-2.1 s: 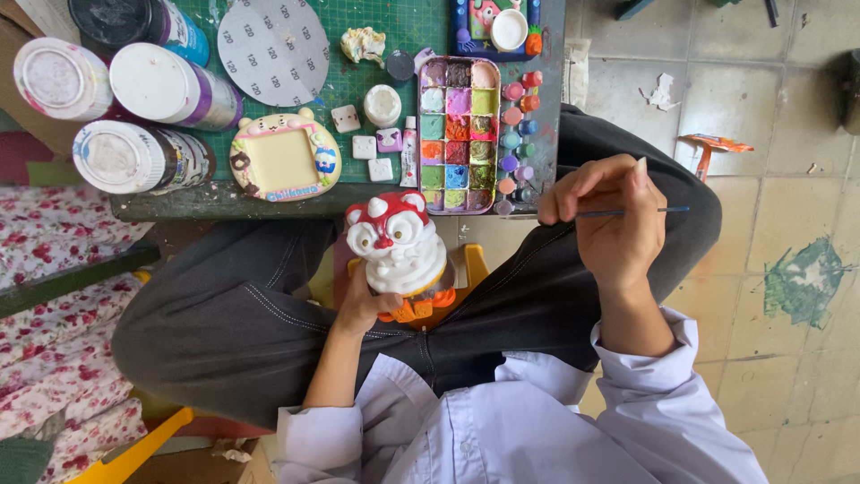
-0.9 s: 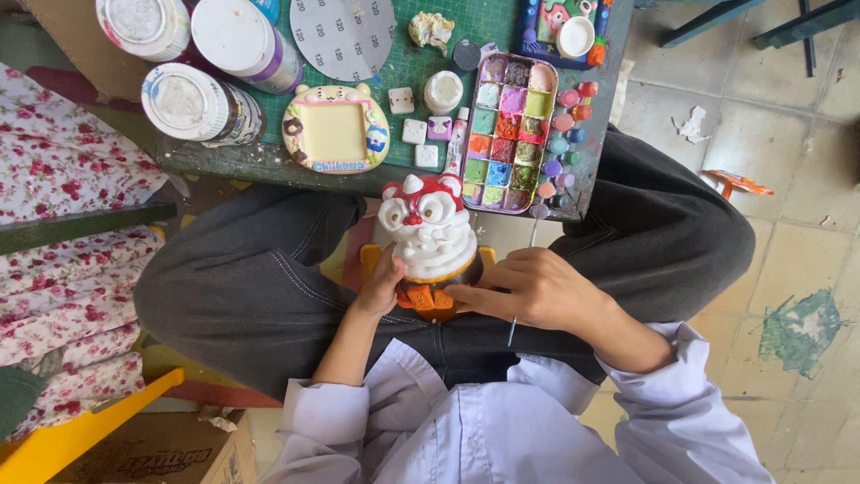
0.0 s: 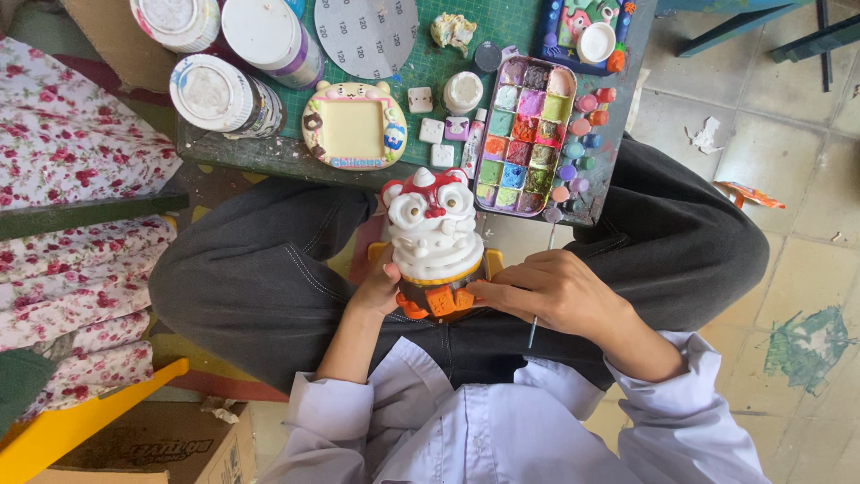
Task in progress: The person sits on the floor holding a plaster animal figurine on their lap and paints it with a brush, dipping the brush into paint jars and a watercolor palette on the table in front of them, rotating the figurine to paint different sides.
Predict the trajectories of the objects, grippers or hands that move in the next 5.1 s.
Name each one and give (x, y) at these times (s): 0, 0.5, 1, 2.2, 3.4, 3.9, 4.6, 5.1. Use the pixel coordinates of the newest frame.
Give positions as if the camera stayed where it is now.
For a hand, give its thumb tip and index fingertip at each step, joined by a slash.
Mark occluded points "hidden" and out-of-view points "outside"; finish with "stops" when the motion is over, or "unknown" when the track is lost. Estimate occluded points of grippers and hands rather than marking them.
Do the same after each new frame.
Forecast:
red and white lion figurine: (434, 241) (435, 232) (435, 230) (433, 235) (417, 254) (429, 247) (436, 239) (435, 236)
thin blue paintbrush: (543, 285) (547, 283) (533, 291) (546, 287) (534, 301) (605, 279) (588, 257) (585, 256)
left hand: (388, 266)/(432, 217) (432, 278)/(413, 204) (431, 272)/(421, 207) (419, 284)/(432, 207) (409, 284)/(431, 205) (418, 294)/(437, 215) (434, 287)/(433, 210) (423, 277)/(439, 209)
right hand: (491, 307)/(471, 287) (482, 307)/(474, 281) (493, 305)/(450, 287) (485, 301)/(478, 273) (477, 305)/(467, 293) (647, 280)/(581, 264) (623, 243)/(589, 255) (598, 240)/(575, 256)

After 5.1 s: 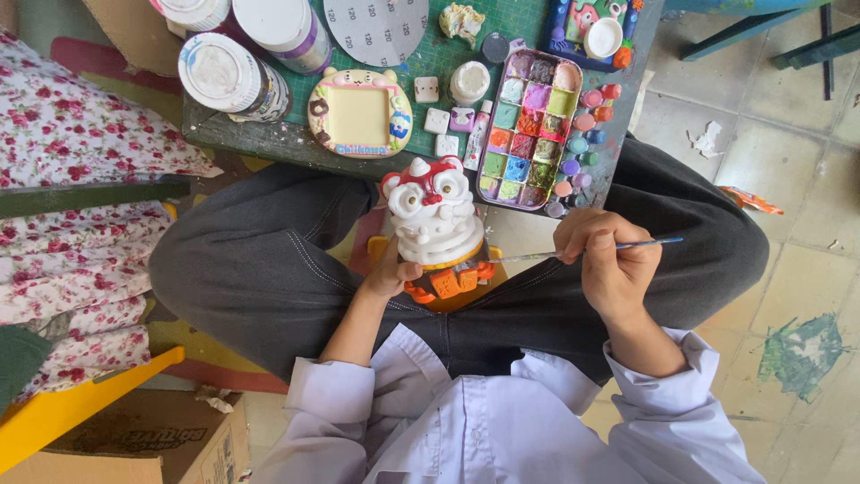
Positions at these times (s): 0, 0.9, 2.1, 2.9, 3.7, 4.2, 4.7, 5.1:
red and white lion figurine: (437, 229) (435, 234) (431, 233) (427, 243) (407, 270) (321, 232) (189, 118) (221, 107)
thin blue paintbrush: (586, 250) (623, 236) (485, 76) outside (550, 58) (650, 98) (647, 100) (602, 148)
brown paint jar: (259, 90) (259, 90) (259, 90) (234, 36) (575, 82) (553, 117) (558, 111) (523, 161)
white jar lid: (219, 71) (219, 71) (219, 71) outside (637, 42) (602, 90) (603, 88) (556, 144)
left hand: (424, 268)/(440, 203) (418, 279)/(435, 211) (427, 276)/(437, 194) (439, 297)/(429, 201) (424, 324)/(431, 238) (383, 262)/(356, 190) (268, 121)/(143, 80) (296, 115)/(173, 61)
right hand: (600, 234)/(575, 250) (644, 208)/(609, 234) (427, 75)/(440, 57) (290, 59)/outside (583, 89)/(647, 9) (559, 123)/(618, 47) (562, 126)/(620, 48) (527, 184)/(570, 101)

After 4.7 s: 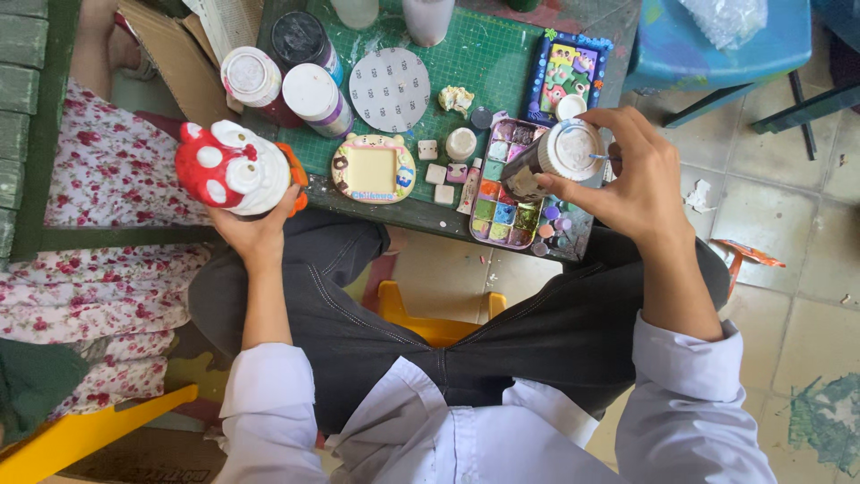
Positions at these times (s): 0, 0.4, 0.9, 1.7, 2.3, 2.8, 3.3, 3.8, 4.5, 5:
red and white lion figurine: (242, 172) (268, 164) stops
thin blue paintbrush: (611, 159) (575, 197) (537, 222) (533, 309) (525, 304) (533, 316) (608, 132) (594, 63) (521, 173) (508, 191)
brown paint jar: (540, 168) (511, 207) (478, 255) (458, 347) (447, 333) (410, 344) (427, 286) (455, 121) (426, 129) (436, 136)
white jar lid: (574, 149) (536, 193) (506, 232) (489, 338) (477, 328) (463, 337) (543, 126) (521, 71) stops
left hand: (302, 176)/(209, 145) (325, 171)/(234, 131) (412, 288)/(363, 236) (460, 392)/(486, 336) (443, 377)/(466, 327) (396, 331)/(440, 379) (418, 320)/(451, 280) (457, 138)/(449, 74) (428, 153)/(426, 103) (442, 157)/(440, 113)
right hand: (543, 179)/(586, 119) (513, 226)/(545, 159) (482, 262)/(509, 202) (512, 383)/(466, 325) (503, 362)/(456, 306) (489, 347)/(464, 361) (545, 161)/(549, 97) (527, 66)/outside (513, 183)/(526, 167) (481, 189)/(492, 167)

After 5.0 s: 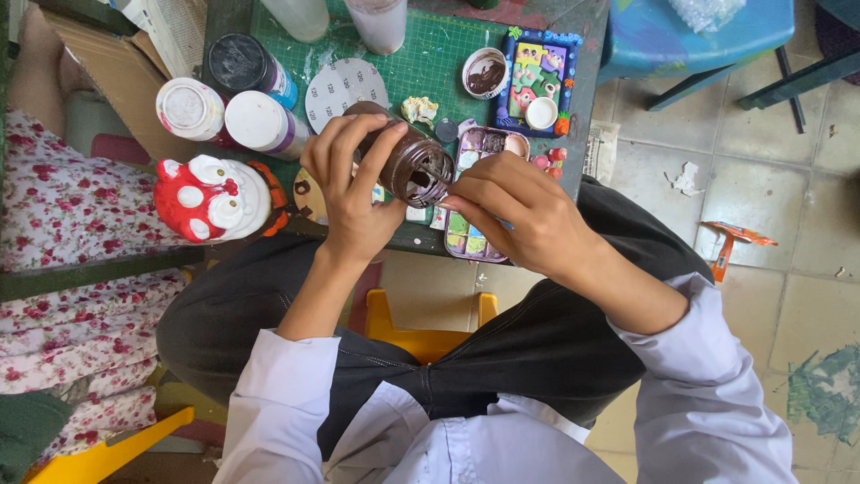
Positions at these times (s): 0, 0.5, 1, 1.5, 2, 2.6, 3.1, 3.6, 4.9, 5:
red and white lion figurine: (219, 199) (219, 199) (219, 199) (219, 199) (223, 194) (222, 194) (267, 272) (401, 282) stops
thin blue paintbrush: (477, 210) (542, 154) (582, 157) (560, 172) (559, 194) (553, 202) (566, 238) (569, 323) (561, 317) (553, 334)
brown paint jar: (396, 156) (388, 144) (341, 89) (350, 105) stops
left hand: (411, 171)/(400, 129) (405, 158)/(376, 107) (379, 101)/(315, 60) (396, 144)/(312, 101) (300, 200)/(184, 200) (294, 188)/(183, 168) (325, 306)/(296, 240) (459, 318)/(397, 259) (459, 320)/(423, 264) (459, 320)/(432, 268)
right hand: (449, 208)/(458, 187) (581, 128)/(558, 149) (647, 130)/(606, 155) (626, 142)/(583, 166) (613, 166)/(580, 189) (598, 173)/(567, 195) (598, 230)/(576, 234) (593, 332)/(570, 306) (559, 337)/(548, 308) (557, 355)/(546, 321)

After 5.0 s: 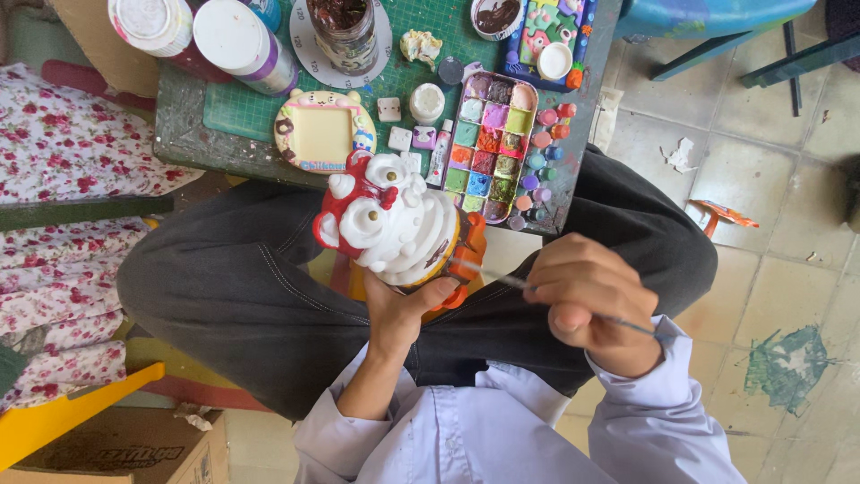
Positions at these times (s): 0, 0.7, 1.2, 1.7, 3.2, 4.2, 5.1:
red and white lion figurine: (396, 226) (402, 225) (403, 227) (402, 227) (403, 235) (401, 244) (401, 247)
thin blue paintbrush: (554, 296) (534, 328) (559, 301) (553, 308) (589, 306) (561, 315) (570, 299)
left hand: (449, 282)/(422, 227) (453, 291)/(422, 226) (448, 293)/(417, 226) (448, 292)/(416, 230) (459, 289)/(419, 236) (469, 284)/(378, 215) (465, 286)/(385, 217)
right hand: (557, 317)/(546, 282) (527, 348)/(526, 305) (536, 329)/(536, 290) (539, 326)/(533, 291) (597, 328)/(574, 292) (558, 326)/(549, 297) (565, 306)/(556, 280)

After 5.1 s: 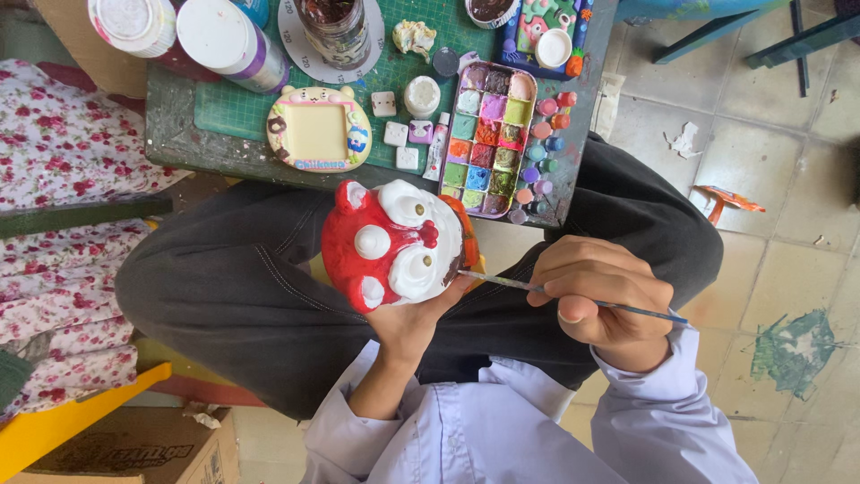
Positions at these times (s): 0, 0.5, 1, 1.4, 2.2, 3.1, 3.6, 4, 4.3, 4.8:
thin blue paintbrush: (572, 296) (573, 288) (569, 295) (566, 289) (566, 268) (564, 261) (568, 252) (566, 260) (556, 286) (565, 283)
right hand: (568, 303)/(558, 276) (562, 296)/(557, 270) (555, 307)/(554, 277) (551, 300)/(551, 272) (549, 262)/(555, 250) (546, 256)/(553, 245) (554, 247)/(558, 237) (546, 258)/(553, 246) (536, 291)/(542, 272) (537, 305)/(543, 271)

